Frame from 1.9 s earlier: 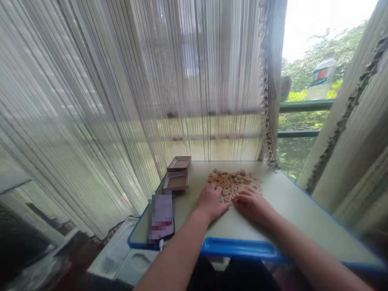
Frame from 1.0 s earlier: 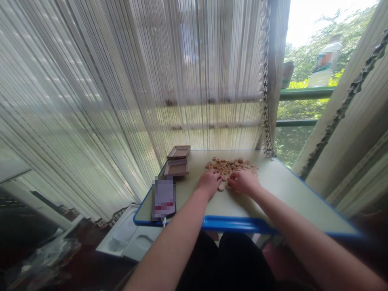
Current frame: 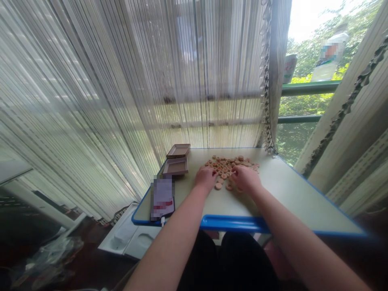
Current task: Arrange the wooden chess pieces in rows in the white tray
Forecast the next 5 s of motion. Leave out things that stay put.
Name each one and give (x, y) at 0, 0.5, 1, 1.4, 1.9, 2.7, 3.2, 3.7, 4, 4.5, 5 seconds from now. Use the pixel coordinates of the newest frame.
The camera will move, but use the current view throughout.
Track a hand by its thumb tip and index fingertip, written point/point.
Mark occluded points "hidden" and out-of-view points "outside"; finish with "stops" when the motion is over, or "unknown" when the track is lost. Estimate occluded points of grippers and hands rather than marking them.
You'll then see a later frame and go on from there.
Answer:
left hand: (217, 173)/(216, 174) (217, 170)/(216, 174) (214, 169)/(216, 170) (216, 170)/(216, 173) (229, 186)/(221, 170) (219, 175)/(215, 172) (219, 176)/(216, 174) (218, 177)/(216, 175) (218, 175)/(217, 175) (217, 172)/(215, 175) (214, 173)/(213, 175)
right hand: (234, 173)/(232, 172) (224, 175)/(226, 177) (229, 174)/(230, 175) (229, 170)/(231, 176) (232, 174)/(239, 165) (238, 169)/(237, 168) (229, 178)/(224, 174) (228, 174)/(225, 172) (232, 176)/(232, 176) (236, 183)/(234, 182) (234, 184)/(235, 184)

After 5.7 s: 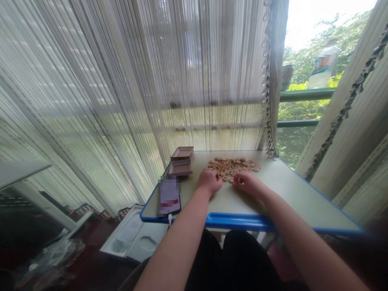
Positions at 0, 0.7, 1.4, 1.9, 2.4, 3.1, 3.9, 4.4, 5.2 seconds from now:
right hand: (235, 184)/(234, 184) (234, 181)/(235, 182) (234, 177)/(232, 177) (223, 172)/(223, 174) (222, 175)/(223, 175) (224, 174)/(225, 178) (220, 174)/(219, 174) (219, 177)/(221, 178) (221, 178)/(218, 178)

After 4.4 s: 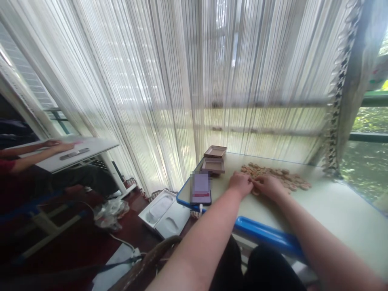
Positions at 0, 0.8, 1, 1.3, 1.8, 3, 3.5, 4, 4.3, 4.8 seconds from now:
left hand: (253, 182)/(251, 182) (249, 179)/(249, 179) (248, 178)/(249, 177) (247, 178)/(247, 176) (248, 180)/(248, 178) (246, 180)/(248, 178) (270, 167)/(276, 164) (281, 168)/(278, 167) (283, 169)/(284, 170) (283, 170)/(283, 172)
right hand: (253, 180)/(255, 182) (256, 182)/(252, 182) (261, 179)/(259, 178) (265, 180)/(265, 180) (264, 180)/(264, 180) (269, 174)/(269, 178) (286, 171)/(283, 170) (289, 170)/(289, 166) (289, 172)/(286, 169) (286, 172)/(284, 172)

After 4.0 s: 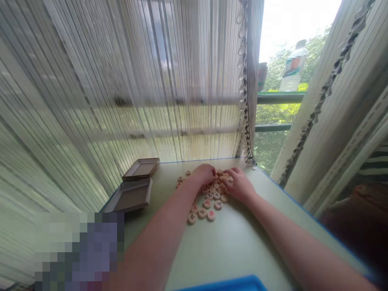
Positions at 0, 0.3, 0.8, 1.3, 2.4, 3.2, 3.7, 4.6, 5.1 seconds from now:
left hand: (217, 178)/(215, 177) (219, 179)/(220, 179) (219, 181)/(219, 181) (217, 180)/(219, 179) (212, 174)/(210, 178) (213, 173)/(211, 179) (208, 169)/(206, 174) (210, 169)/(206, 176) (223, 177)/(217, 179)
right hand: (224, 178)/(223, 173) (225, 180)/(222, 176) (222, 182)/(221, 181) (219, 178)/(218, 182) (219, 188)/(220, 188) (221, 189)/(219, 188) (213, 191)/(214, 190) (216, 193)/(211, 189) (222, 196)/(217, 194)

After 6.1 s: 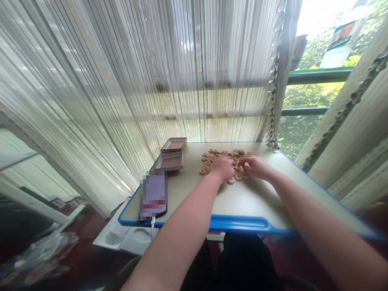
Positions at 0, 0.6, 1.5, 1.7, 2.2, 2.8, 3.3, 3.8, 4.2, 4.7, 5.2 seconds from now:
left hand: (232, 168)/(235, 167) (237, 169)/(241, 170) (245, 173)/(241, 167) (246, 176)/(241, 169) (246, 180)/(238, 168) (241, 174)/(233, 165) (236, 171)/(235, 167) (238, 170)/(239, 168) (235, 167)/(238, 166) stops
right hand: (245, 167)/(239, 167) (245, 168)/(245, 170) (245, 170)/(243, 168) (246, 171)/(244, 169) (242, 169)/(239, 168) (239, 171)/(239, 169) (241, 166)/(244, 172) (244, 162)/(245, 163) (243, 165)/(244, 164) (246, 161)/(246, 167) (247, 157)/(246, 154)

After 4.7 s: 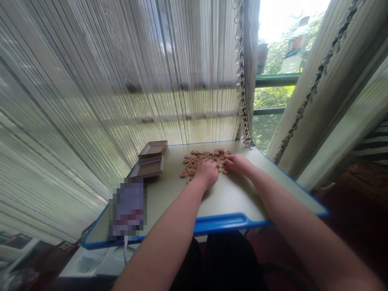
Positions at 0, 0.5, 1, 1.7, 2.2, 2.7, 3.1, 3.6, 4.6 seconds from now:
left hand: (216, 168)/(219, 168) (215, 167)/(219, 167) (209, 159)/(213, 159) (220, 154)/(223, 156) (215, 151)/(220, 151) (219, 151)/(219, 154) (217, 152)/(220, 155) (221, 153)/(226, 154) (224, 156)/(228, 158)
right hand: (225, 160)/(226, 166) (227, 156)/(225, 153) (226, 155)/(226, 158) (225, 155)/(227, 162) (230, 155)/(228, 157) (230, 156)/(228, 158) (229, 159)/(229, 160) (228, 158)/(229, 160) (237, 154)/(235, 153)

